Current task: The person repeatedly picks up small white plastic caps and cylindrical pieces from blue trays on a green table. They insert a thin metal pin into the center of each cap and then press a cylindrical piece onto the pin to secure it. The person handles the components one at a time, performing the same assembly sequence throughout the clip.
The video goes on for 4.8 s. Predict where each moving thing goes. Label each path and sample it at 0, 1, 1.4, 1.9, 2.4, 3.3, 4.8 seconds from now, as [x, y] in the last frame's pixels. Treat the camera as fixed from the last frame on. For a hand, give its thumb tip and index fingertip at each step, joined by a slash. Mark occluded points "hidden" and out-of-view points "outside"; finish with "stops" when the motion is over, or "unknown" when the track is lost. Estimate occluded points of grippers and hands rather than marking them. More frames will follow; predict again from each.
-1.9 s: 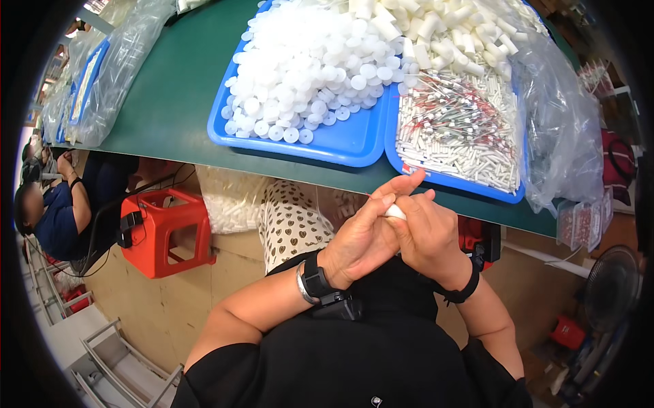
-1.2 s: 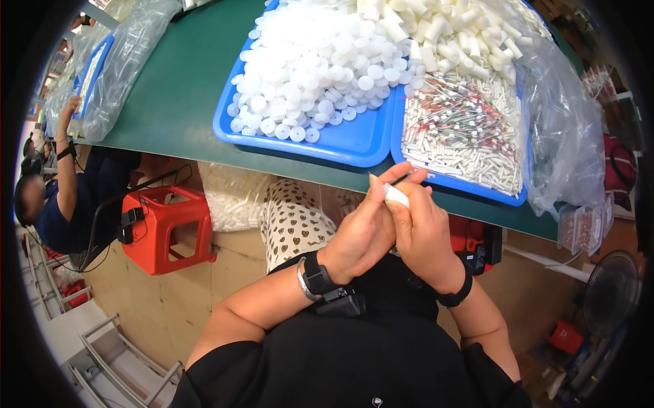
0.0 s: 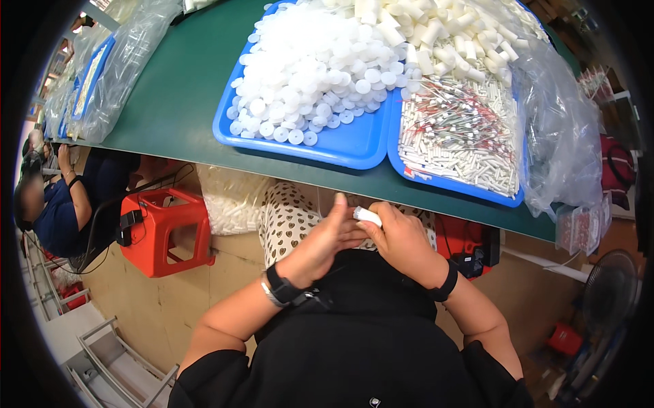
translucent round cap: hidden hidden hidden hidden [390, 177] [393, 192] [391, 194]
thin pin with wires: hidden hidden hidden [455, 144] [427, 174] [424, 205] [418, 208]
left hand: [343, 194]/[364, 212] [338, 79]/[334, 56] [365, 121]/[363, 95] [369, 114]/[378, 92] [403, 178]/[411, 163] [383, 186]/[396, 176] [386, 189]/[397, 178]
right hand: [362, 225]/[372, 205] [446, 150]/[447, 143] [448, 150]/[450, 142] [457, 148]/[459, 130] [436, 183]/[439, 177] [421, 215]/[423, 214] [425, 213]/[429, 208]

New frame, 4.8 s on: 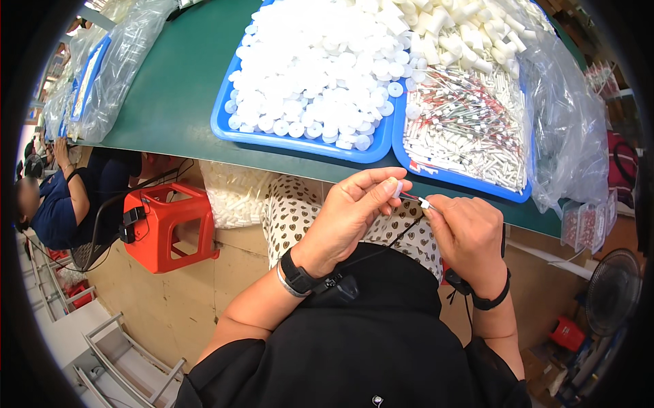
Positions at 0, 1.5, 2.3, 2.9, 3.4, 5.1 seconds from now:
translucent round cap: [396, 189] [392, 168] [382, 146] [408, 162] [410, 163] [409, 196]
thin pin with wires: [424, 203] [412, 183] [406, 158] [417, 167] [428, 182] [438, 228]
white foam cylinder: hidden hidden hidden hidden [491, 65] [425, 212]
left hand: [392, 184]/[402, 172] [381, 162]/[394, 153] [371, 141]/[385, 132] [402, 163]/[409, 143] [401, 157]/[416, 150] [424, 205]/[430, 189]
right hand: [431, 208]/[436, 204] [445, 144]/[449, 145] [444, 178]/[447, 170] [434, 171]/[426, 172] [489, 66]/[488, 60] [531, 147]/[532, 141]

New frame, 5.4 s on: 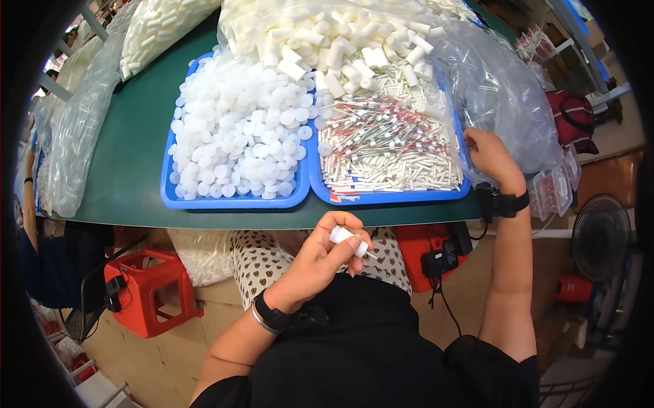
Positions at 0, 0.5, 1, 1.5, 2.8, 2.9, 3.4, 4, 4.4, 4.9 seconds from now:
translucent round cap: [335, 234] [325, 224] [315, 223] [313, 225] [330, 237] [327, 231] [324, 229] [321, 226] [323, 234] [318, 231]
thin pin with wires: [370, 255] [365, 236] [358, 229] hidden hidden hidden hidden hidden hidden hidden
white foam cylinder: [353, 243] [345, 230] [338, 226] [331, 221] [341, 238] [337, 232] [333, 239] [334, 231] [335, 242] [328, 239]
left hand: [353, 234]/[359, 227] [339, 216]/[351, 223] [330, 209]/[344, 214] [329, 216]/[335, 208] [325, 218]/[355, 198] [316, 215]/[349, 197] [315, 217]/[342, 207] [301, 216]/[337, 197] [304, 215]/[348, 212] [293, 216]/[333, 203]
right hand: [472, 147]/[467, 137] [479, 144]/[479, 128] [389, 228]/[381, 208] [364, 238]/[364, 217] [338, 240]/[339, 226] [331, 238]/[334, 224] [332, 242]/[333, 224] [325, 239]/[325, 227] [336, 225]/[325, 249] [331, 227]/[319, 242]

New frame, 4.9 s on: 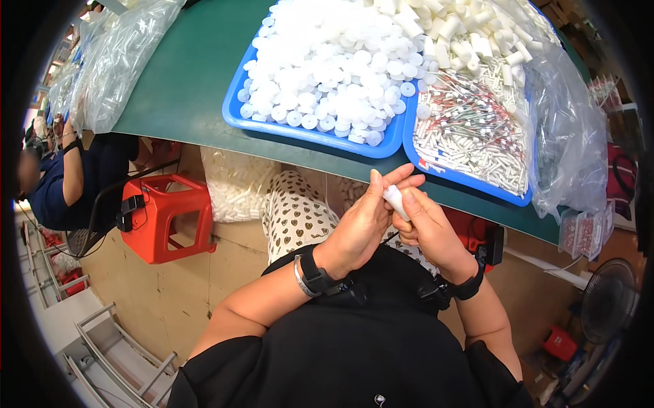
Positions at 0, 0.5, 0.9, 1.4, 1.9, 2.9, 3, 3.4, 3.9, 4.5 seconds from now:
thin pin with wires: hidden hidden hidden hidden hidden [461, 173] [460, 172] [462, 172] [429, 183] [425, 182]
left hand: [373, 170]/[410, 169] [383, 177]/[415, 178] [385, 189]/[413, 193] [358, 197]/[368, 204] [390, 117]/[394, 100] [404, 162]/[428, 172] [403, 162]/[427, 170] [407, 166]/[425, 169] [409, 170]/[424, 170] [410, 176]/[426, 177]
right hand: [406, 192]/[387, 205] [389, 209]/[389, 196] [385, 218]/[384, 204] [408, 206]/[415, 191] [468, 153]/[473, 155] [471, 174]/[461, 170] [469, 172]/[461, 168] [468, 176]/[462, 170] [437, 194]/[439, 185] [431, 192]/[431, 184]

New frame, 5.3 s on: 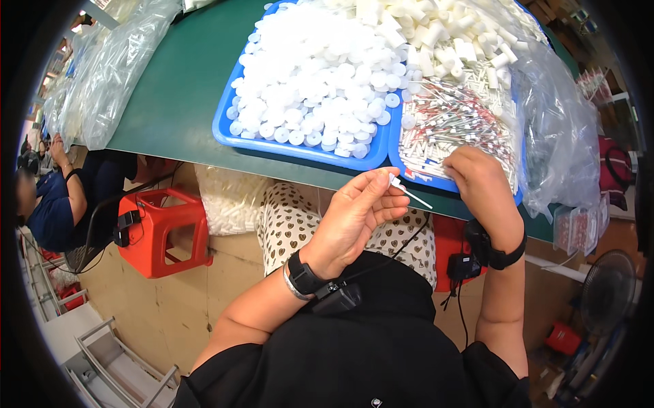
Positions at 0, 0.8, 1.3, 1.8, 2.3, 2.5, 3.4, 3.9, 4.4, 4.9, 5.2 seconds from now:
translucent round cap: [390, 178] [394, 164] [410, 179] [405, 182] [415, 191] [413, 191] [407, 198] [394, 197] [390, 195] [404, 221] [404, 208]
thin pin with wires: [409, 193] [415, 172] [429, 195] [421, 201] [429, 212] [428, 212] [431, 233] [433, 219] [433, 209] hidden hidden
white foam cylinder: hidden hidden hidden [517, 103] [438, 199] [440, 202] [420, 214] [415, 210] [412, 203] [420, 224] [416, 214]
left hand: [379, 172]/[396, 172] [387, 162]/[397, 153] [401, 174]/[413, 166] [396, 176]/[413, 172] [408, 187]/[422, 181] [405, 186]/[420, 182] [417, 212]/[421, 193] [410, 193]/[420, 203] [409, 188]/[415, 192] [429, 239]/[441, 197] [417, 214]/[431, 184]
right hand: [454, 169]/[453, 163] [437, 186]/[439, 179] [471, 153]/[459, 150] [516, 115]/[514, 106] [437, 213]/[437, 193] [434, 213]/[439, 201] [511, 170]/[511, 163] [540, 157]/[544, 147] [435, 227]/[444, 208] [418, 229]/[420, 214] [408, 223]/[413, 204]

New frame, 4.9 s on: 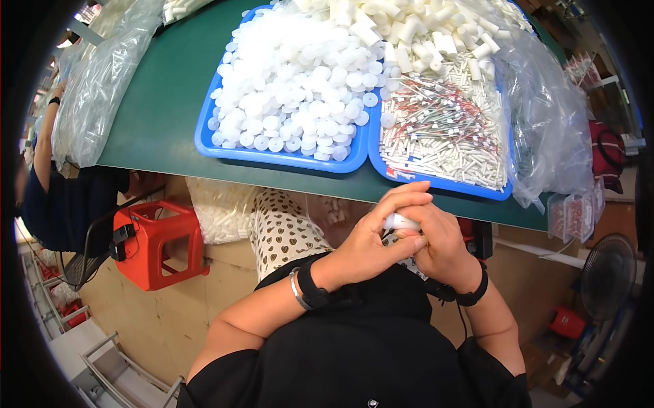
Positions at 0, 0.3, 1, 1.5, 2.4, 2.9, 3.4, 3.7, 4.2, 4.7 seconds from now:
translucent round cap: [389, 221] [388, 208] [373, 200] [370, 194] hidden hidden hidden hidden hidden hidden
white foam cylinder: [406, 223] [401, 214] [387, 205] [383, 203] [362, 219] hidden hidden hidden hidden hidden
translucent round cap: hidden hidden hidden hidden hidden hidden hidden hidden [392, 122] [380, 169]
thin pin with wires: hidden hidden hidden hidden hidden hidden hidden [437, 138] [441, 150] [409, 187]
left hand: [416, 238]/[425, 195] [401, 214]/[416, 182] [371, 180]/[400, 163] [355, 177]/[395, 166] [351, 201]/[381, 201] [325, 207]/[344, 214] [344, 140]/[343, 121] [357, 134]/[363, 116] [388, 124]/[389, 113] [362, 157]/[387, 164]
right hand: [404, 228]/[405, 214] [394, 223]/[398, 204] [381, 208]/[386, 191] [374, 208]/[380, 194] [355, 228]/[358, 215] [362, 230]/[370, 216] [426, 142]/[427, 138] [436, 143]/[440, 133] [443, 154]/[449, 150] [416, 195]/[422, 187]

